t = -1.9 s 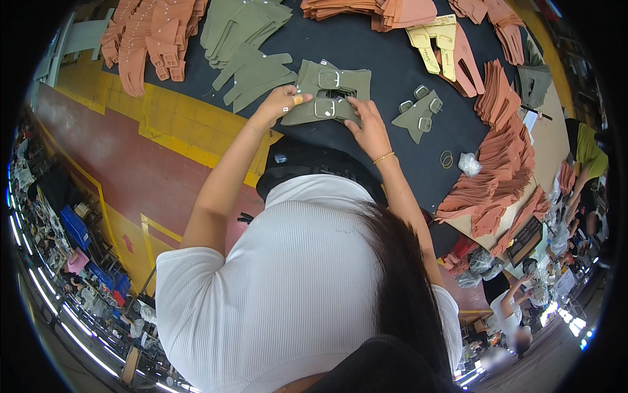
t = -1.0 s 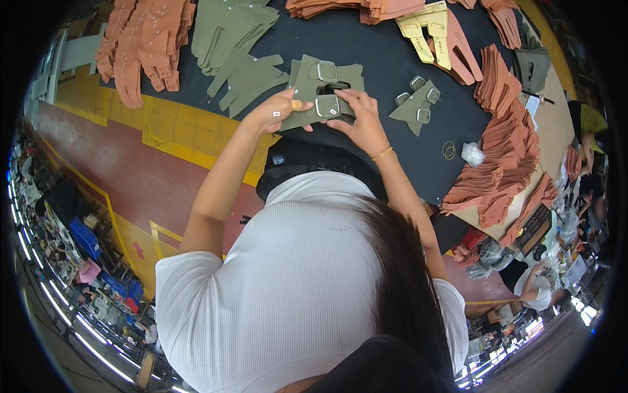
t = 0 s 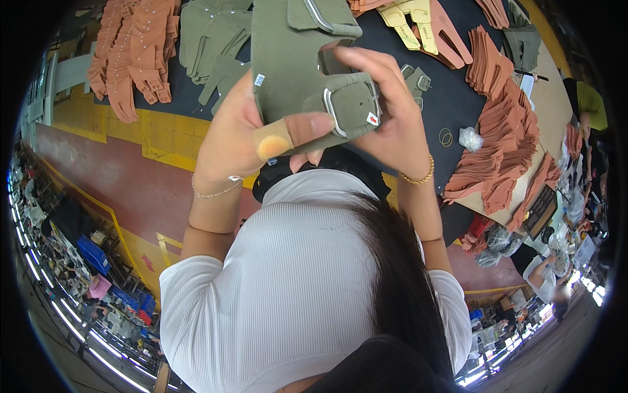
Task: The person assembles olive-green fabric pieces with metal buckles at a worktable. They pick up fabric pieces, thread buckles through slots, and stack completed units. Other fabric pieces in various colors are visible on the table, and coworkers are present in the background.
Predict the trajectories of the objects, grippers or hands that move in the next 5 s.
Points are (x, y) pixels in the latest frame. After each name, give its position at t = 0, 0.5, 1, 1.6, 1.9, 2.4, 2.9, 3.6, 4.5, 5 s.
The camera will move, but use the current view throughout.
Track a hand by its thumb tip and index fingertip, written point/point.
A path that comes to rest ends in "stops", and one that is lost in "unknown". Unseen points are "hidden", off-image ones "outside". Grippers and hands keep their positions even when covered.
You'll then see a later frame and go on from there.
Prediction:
olive-green fabric piece with two buckles: (297, 69) (291, 63) (294, 66) (301, 69) (297, 78) (316, 64) (314, 82) (328, 65) (339, 46) (320, 68)
olive-green two-strap fabric piece: (336, 57) (343, 52) (341, 55) (345, 68) hidden hidden hidden (336, 102) (365, 85) (370, 125)
left hand: (333, 122)/(326, 68) (330, 125)/(318, 73) (323, 119)/(323, 65) (323, 109)/(326, 73) (304, 110)/(296, 78) (316, 100)/(313, 75) (295, 115)/(294, 83) (328, 85)/(323, 66) (329, 69)/(327, 55) (265, 73)/(311, 72)
right hand: (336, 121)/(338, 62) (365, 115)/(361, 67) (361, 126)/(363, 66) (337, 134)/(338, 95) (319, 136)/(318, 100) (321, 125)/(337, 98) (329, 166)/(339, 139) (352, 87)/(347, 77) (412, 73)/(380, 61) (364, 112)/(367, 107)

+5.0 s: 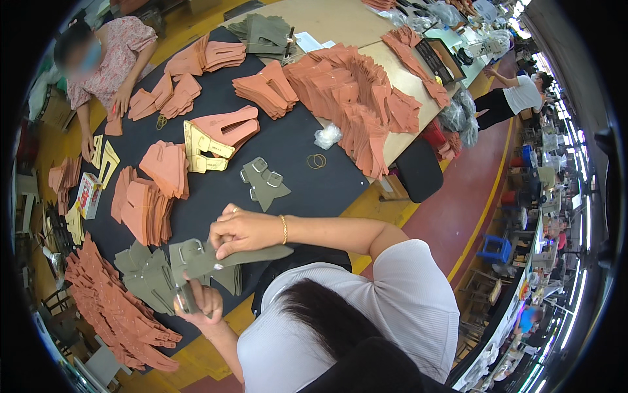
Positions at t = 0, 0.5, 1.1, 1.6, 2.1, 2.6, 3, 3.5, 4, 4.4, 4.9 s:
olive-green fabric piece with two buckles: (188, 270) (215, 263) (201, 275) (197, 294) (199, 269) (208, 246) (201, 254) (210, 285) (160, 293) (153, 341) (151, 342)
olive-green two-strap fabric piece: (240, 255) (256, 259) (233, 268) (232, 279) (205, 219) (224, 211) (236, 245) (261, 269) (291, 175) (215, 248) (202, 260)
left hand: (180, 295)/(191, 273) (219, 280)/(222, 264) (195, 266)/(211, 259) (190, 272)/(212, 261) (208, 255)/(204, 258) (200, 245)/(195, 247) (199, 244)/(194, 246) (162, 272)/(177, 253) (158, 294)/(150, 286) (145, 335)/(143, 329) (143, 340)/(140, 332)
right hand: (221, 264)/(227, 252) (230, 277)/(203, 248) (224, 271)/(206, 252) (233, 272)/(225, 258) (216, 253)/(203, 242) (208, 232)/(206, 231) (205, 235)/(199, 241) (206, 247)/(220, 235) (290, 156)/(295, 150) (219, 213)/(216, 215) (204, 243)/(201, 240)

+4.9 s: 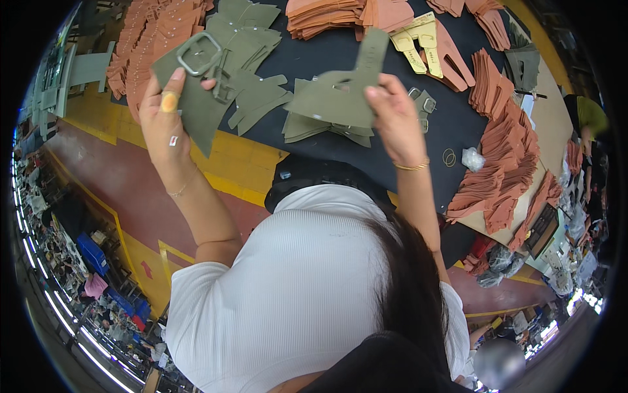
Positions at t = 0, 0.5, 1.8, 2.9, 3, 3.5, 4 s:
olive-green fabric piece with two buckles: (198, 84) (341, 88) (406, 117) (406, 117) (406, 117) (406, 117) hidden
olive-green two-strap fabric piece: (341, 93) hidden (270, 87) stops
olive-green buckled sandal upper: (319, 126) (319, 126) (326, 110) (430, 107) stops
olive-green buckled sandal upper: hidden hidden hidden (327, 111) (327, 111) (325, 110) (351, 91)
left hand: (178, 71)/(185, 61) (319, 77)/(317, 71) (306, 101)/(302, 102) (291, 90)/(289, 86) (288, 94)/(287, 92) (302, 104)/(298, 104) (311, 81)/(330, 71)
right hand: (367, 89)/(363, 84) (298, 164)/(294, 152) (346, 127)/(353, 119) (427, 134)/(445, 125) (419, 129)/(434, 116) (340, 136)/(343, 112) (366, 138)/(386, 98)

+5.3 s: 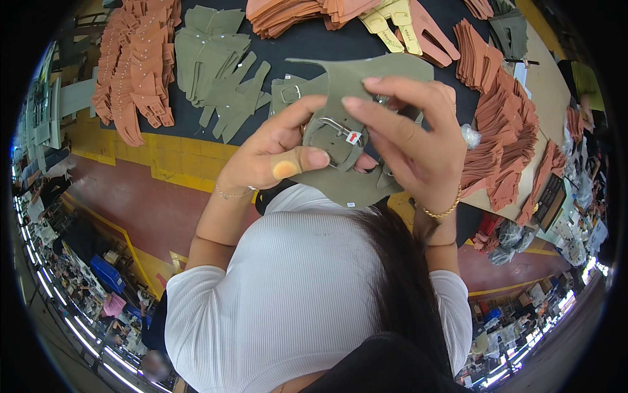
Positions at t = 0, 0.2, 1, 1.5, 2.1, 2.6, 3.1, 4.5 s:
olive-green buckled sandal upper: (351, 133) (356, 138) (346, 103) (341, 102) (347, 110) (346, 114) (335, 109) (325, 99)
left hand: (326, 162)/(351, 104) (324, 172)/(355, 113) (324, 135)/(339, 83) (315, 131)/(330, 74) (326, 127)/(325, 88) (329, 134)/(325, 91) (307, 136)/(300, 82) (313, 148)/(310, 92)
right hand: (370, 136)/(358, 103) (374, 143)/(364, 122) (392, 99)/(430, 95) (381, 80)/(356, 69) (385, 93)/(384, 86) (385, 97)/(392, 73) (383, 104)/(394, 71) (339, 110)/(337, 94)

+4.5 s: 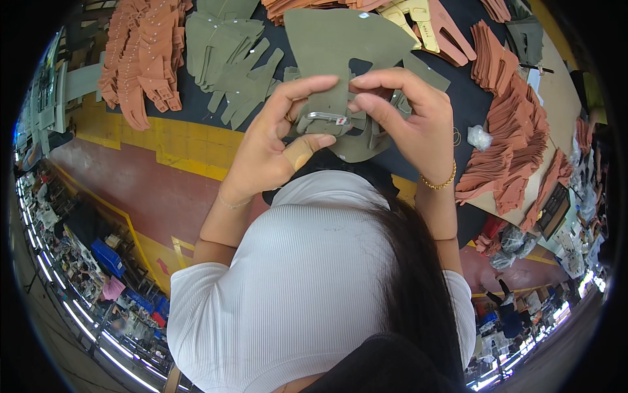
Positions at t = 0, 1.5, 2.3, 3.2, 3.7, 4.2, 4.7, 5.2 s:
olive-green buckled sandal upper: (345, 88) (341, 97) (344, 94) (338, 104) (340, 82) (321, 71) (325, 79) (326, 70)
left hand: (330, 139)/(330, 80) (330, 145)/(343, 84) (338, 135)/(315, 52) (335, 130)/(325, 65) (330, 114)/(331, 76) (328, 71)/(335, 63) (339, 81)/(342, 67) (331, 88)/(336, 66)
right hand: (360, 101)/(358, 84) (355, 105)/(355, 71) (351, 99)/(352, 51) (353, 102)/(345, 55) (375, 94)/(376, 68) (365, 101)/(379, 52) (362, 107)/(386, 55) (356, 114)/(382, 62)

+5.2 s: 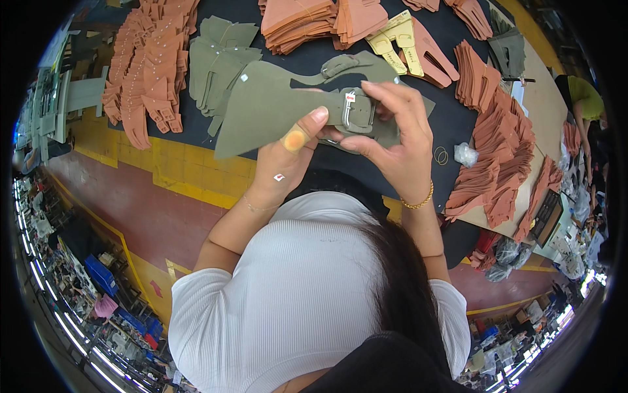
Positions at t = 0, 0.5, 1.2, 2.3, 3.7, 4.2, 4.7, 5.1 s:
olive-green buckled sandal upper: (319, 98) (336, 123) (330, 143) (334, 120) (309, 129) (338, 125) (317, 112) (323, 118)
left hand: (323, 114)/(328, 94) (337, 142)/(343, 112) (332, 159)/(331, 123) (330, 124)/(326, 113) (294, 88)/(320, 84) (322, 114)/(347, 121) (312, 108)/(333, 109) (323, 104)/(346, 113)
right hand: (345, 137)/(366, 89) (366, 133)/(358, 104) (344, 155)/(337, 133) (351, 128)/(346, 108) (330, 147)/(327, 127) (324, 147)/(343, 116) (335, 146)/(340, 120) (338, 142)/(347, 120)

